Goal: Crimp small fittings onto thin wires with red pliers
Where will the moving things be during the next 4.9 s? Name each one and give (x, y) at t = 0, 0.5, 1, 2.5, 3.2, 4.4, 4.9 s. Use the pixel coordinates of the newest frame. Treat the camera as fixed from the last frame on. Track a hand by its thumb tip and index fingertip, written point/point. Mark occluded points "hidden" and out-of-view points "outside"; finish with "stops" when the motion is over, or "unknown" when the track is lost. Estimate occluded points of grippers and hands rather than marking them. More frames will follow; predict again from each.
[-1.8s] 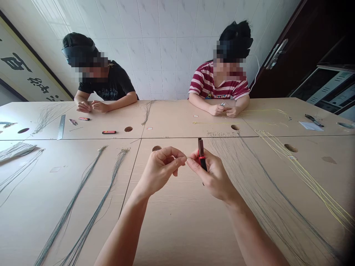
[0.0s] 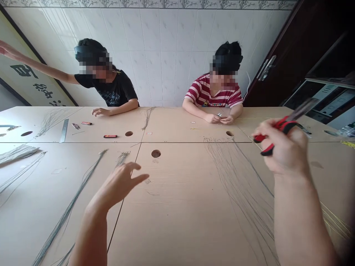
red and black pliers: (285, 124) (221, 144) (218, 152) (215, 155) (217, 153) (218, 155) (215, 155)
thin gray wire: (244, 139) (182, 192) (166, 144) (181, 150) (199, 151) (196, 151) (197, 153)
left hand: (149, 174)/(145, 172) (201, 176)/(203, 185) (79, 119)/(86, 96) (163, 120)/(175, 123) (192, 148)/(195, 156) (188, 139)/(199, 143) (192, 151)/(190, 156)
right hand: (257, 125)/(262, 129) (205, 146)/(208, 152) (205, 153)/(205, 159) (199, 154)/(200, 161) (202, 150)/(204, 158) (202, 151)/(203, 159) (200, 152)/(202, 159)

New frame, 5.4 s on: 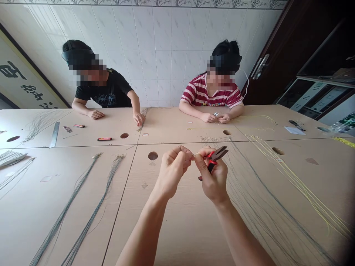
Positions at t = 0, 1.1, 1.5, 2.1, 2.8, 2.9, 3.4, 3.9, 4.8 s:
red and black pliers: (211, 158) (201, 160) (200, 160) (201, 162) (205, 166) (203, 168) (202, 174) (202, 176) (202, 177)
thin gray wire: (194, 155) (181, 152) (181, 152) (181, 154) (184, 156) (183, 159) (179, 166) (178, 168) (178, 164)
left hand: (189, 156)/(186, 160) (173, 155)/(173, 160) (175, 156)/(175, 160) (175, 159)/(176, 160) (170, 149)/(170, 161) (166, 144)/(165, 156) (175, 139)/(173, 147) (180, 143)/(176, 152) (170, 147)/(172, 156)
right hand: (197, 156)/(199, 163) (201, 166)/(206, 168) (201, 166)/(208, 168) (202, 167)/(210, 168) (206, 171)/(209, 176) (205, 173)/(210, 178) (208, 179)/(212, 181) (209, 182)/(212, 184) (206, 185)/(212, 186)

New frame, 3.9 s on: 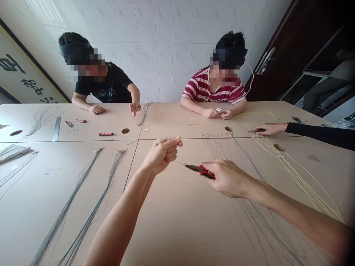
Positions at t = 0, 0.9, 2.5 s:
thin gray wire: (179, 163) (180, 158) (188, 171)
left hand: (181, 138)/(177, 146) (172, 141)/(174, 150) (192, 164)/(189, 172)
right hand: (210, 176)/(213, 178) (207, 179)/(213, 180) (194, 168)/(196, 170)

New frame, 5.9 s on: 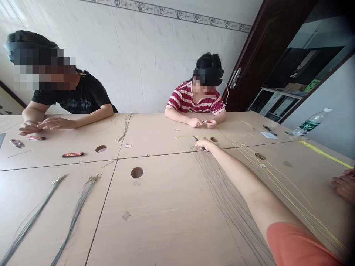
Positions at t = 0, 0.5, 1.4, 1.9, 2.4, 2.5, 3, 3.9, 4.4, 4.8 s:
red and black pliers: (200, 143) (198, 139) (169, 183) (174, 183) (174, 183) (174, 183) (174, 182) (129, 184) (120, 188) (122, 188)
thin gray wire: hidden hidden hidden hidden hidden hidden hidden (73, 196) (97, 185) (108, 189)
right hand: (193, 143)/(196, 144) (194, 139)/(196, 139) (162, 180)/(164, 184) (169, 181)/(172, 183) (169, 182)/(171, 183) (169, 182)/(171, 183) (169, 182)/(171, 183) (118, 188)/(121, 189) (105, 190)/(107, 190) (113, 180)/(115, 185)

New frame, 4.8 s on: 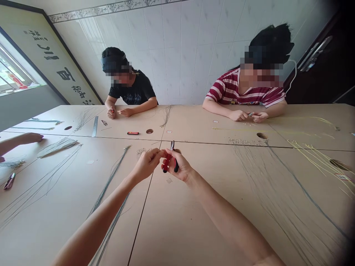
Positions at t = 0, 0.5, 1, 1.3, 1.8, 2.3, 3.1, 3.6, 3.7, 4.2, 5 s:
red and black pliers: (171, 156) (174, 159) (179, 167) (169, 168) (172, 168) (178, 165) (277, 85) outside (304, 127) (244, 154) (253, 161)
thin gray wire: (162, 154) (163, 156) (164, 159) (165, 158) (165, 160) (166, 161) (191, 130) (246, 136) (242, 154) (241, 210) (244, 216)
left hand: (162, 153)/(158, 162) (160, 153)/(162, 161) (161, 153)/(161, 162) (164, 158)/(160, 167) (165, 159)/(161, 169) (163, 157)/(161, 166) (145, 149)/(143, 148) (143, 154)/(141, 145) (144, 153)/(142, 140) (218, 160)/(223, 150) (228, 163)/(227, 167)
right hand: (165, 148)/(165, 153) (166, 157)/(167, 154) (173, 158)/(172, 162) (164, 157)/(164, 163) (166, 159)/(168, 164) (172, 158)/(171, 162) (256, 77)/(272, 72) (303, 105)/(322, 120) (280, 125)/(291, 135) (235, 161)/(240, 169) (248, 168)/(249, 175)

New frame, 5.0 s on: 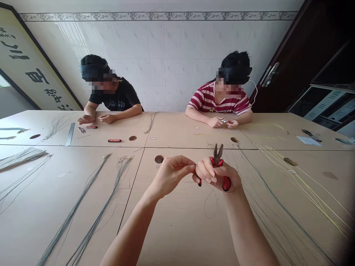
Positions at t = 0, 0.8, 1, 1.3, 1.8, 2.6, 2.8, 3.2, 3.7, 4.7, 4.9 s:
red and black pliers: (217, 163) (211, 166) (217, 158) (208, 162) (208, 162) (207, 163) (206, 163) (213, 162) (211, 163) stops
thin gray wire: (210, 214) (212, 195) (206, 214) (203, 214) (204, 213) stops
left hand: (198, 167)/(198, 170) (183, 162)/(184, 168) (183, 162)/(185, 168) (185, 162)/(188, 166) (188, 161)/(191, 162) (190, 162)/(190, 168) (190, 162)/(191, 169) (189, 162)/(190, 166) (190, 164)/(193, 169) stops
right hand: (212, 170)/(215, 176) (201, 167)/(198, 170) (203, 155)/(200, 156) (196, 160)/(194, 165) (194, 161)/(195, 168) (194, 164)/(194, 169) (193, 164)/(193, 169) (199, 162)/(200, 167) (197, 163)/(199, 170) stops

